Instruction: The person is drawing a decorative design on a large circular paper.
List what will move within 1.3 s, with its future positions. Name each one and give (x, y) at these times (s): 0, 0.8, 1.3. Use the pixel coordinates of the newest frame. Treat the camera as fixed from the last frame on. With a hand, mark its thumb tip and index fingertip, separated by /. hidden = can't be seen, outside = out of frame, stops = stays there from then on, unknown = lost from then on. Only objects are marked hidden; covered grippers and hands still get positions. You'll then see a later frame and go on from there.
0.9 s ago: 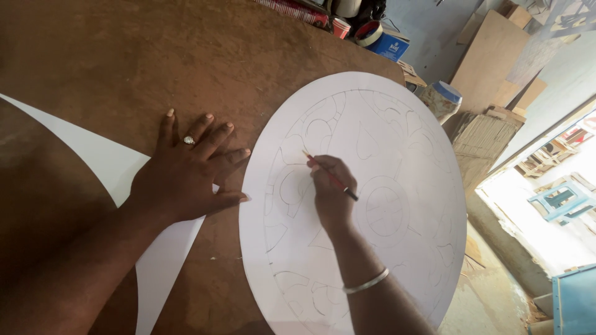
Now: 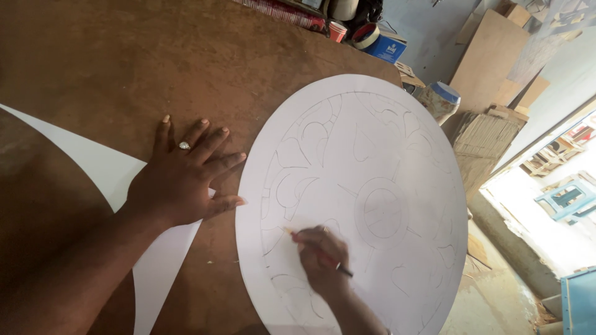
left hand: (239, 206)/(236, 155) (240, 203)/(236, 153) (226, 241)/(221, 194)

